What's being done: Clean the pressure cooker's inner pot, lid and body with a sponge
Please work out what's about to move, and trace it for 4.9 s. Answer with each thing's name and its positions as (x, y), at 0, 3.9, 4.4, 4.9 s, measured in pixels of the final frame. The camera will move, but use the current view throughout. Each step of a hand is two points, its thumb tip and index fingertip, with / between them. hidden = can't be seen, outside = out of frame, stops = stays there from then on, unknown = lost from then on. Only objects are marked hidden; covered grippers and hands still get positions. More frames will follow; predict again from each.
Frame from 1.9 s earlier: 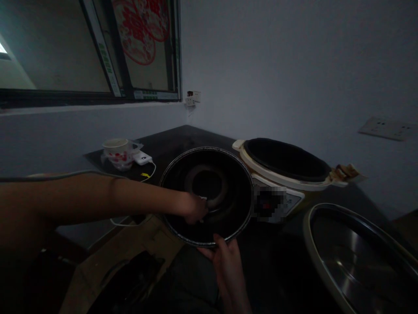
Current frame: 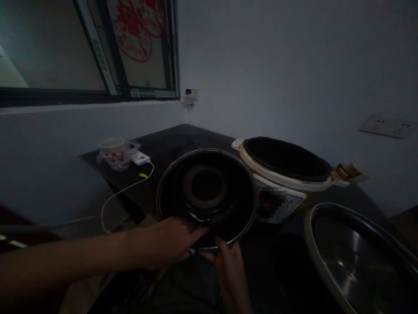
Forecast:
gold inner pot with black interior: (207, 199) (199, 198) (203, 199) (198, 199)
black and white sponge: (194, 242) (122, 266) (168, 183) (176, 195)
left hand: (190, 254)/(210, 231) (116, 287)/(157, 254) (168, 202)/(175, 171) (188, 218)/(192, 180)
right hand: (216, 234)/(224, 217) (215, 229)/(218, 198) (207, 229)/(209, 198) (203, 231)/(199, 201)

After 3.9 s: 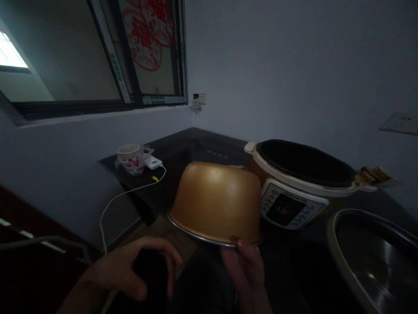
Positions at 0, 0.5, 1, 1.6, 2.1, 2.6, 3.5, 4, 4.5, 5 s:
black and white sponge: (152, 270) (191, 190) (198, 202) (210, 190) (213, 190) (192, 176) (186, 178) (216, 197) (209, 196) (173, 191)
left hand: (150, 291)/(181, 259) (190, 208)/(198, 179) (211, 225)/(214, 187) (220, 210)/(233, 181) (221, 208)/(236, 180) (192, 179)/(197, 159) (187, 183)/(191, 164) (222, 219)/(238, 190) (217, 209)/(233, 185) (170, 187)/(171, 171)
right hand: (236, 236)/(236, 203) (229, 236)/(227, 204) (224, 237)/(218, 206) (224, 237)/(220, 204) (227, 240)/(222, 205) (230, 247)/(236, 209) (236, 252)/(240, 228) unknown

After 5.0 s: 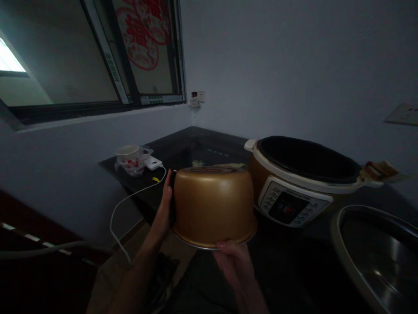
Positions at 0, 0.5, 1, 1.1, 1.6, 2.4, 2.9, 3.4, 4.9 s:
gold inner pot with black interior: (214, 206) (214, 198) (215, 193) (214, 193) (215, 196) (216, 196) (217, 198) (210, 191) (205, 211)
black and white sponge: (172, 192) (191, 197) (200, 195) (201, 195) (206, 204) (226, 191) (218, 170) (224, 195) (227, 192)
left hand: (169, 188)/(170, 171) (195, 217)/(199, 185) (211, 231)/(237, 216) (212, 233)/(238, 219) (199, 229)/(223, 216) (218, 210)/(240, 204) (209, 183)/(231, 172) (224, 223)/(246, 216) (240, 194)/(251, 194)
right hand: (219, 246)/(222, 208) (220, 230)/(219, 195) (218, 236)/(222, 194) (218, 238)/(220, 195) (216, 239)/(215, 189) (216, 235)/(216, 193) (209, 229)/(216, 195) (209, 231)/(215, 201) (228, 218)/(226, 203)

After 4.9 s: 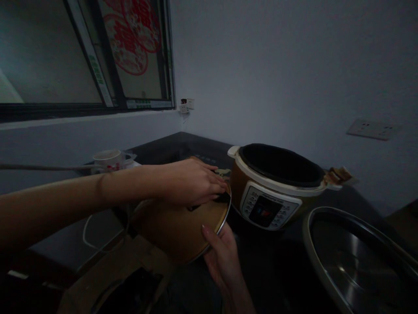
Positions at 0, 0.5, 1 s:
black and white sponge: (206, 197) (215, 198) (223, 198)
right hand: (204, 224)/(205, 209) (212, 221)/(209, 209) (220, 210)/(215, 200)

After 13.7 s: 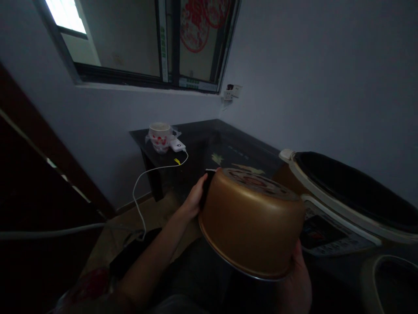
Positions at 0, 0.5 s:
black and white sponge: (208, 183) (228, 214)
left hand: (210, 174)/(222, 177) (245, 241)/(252, 202)
right hand: (290, 236)/(280, 224) (288, 233)/(269, 216)

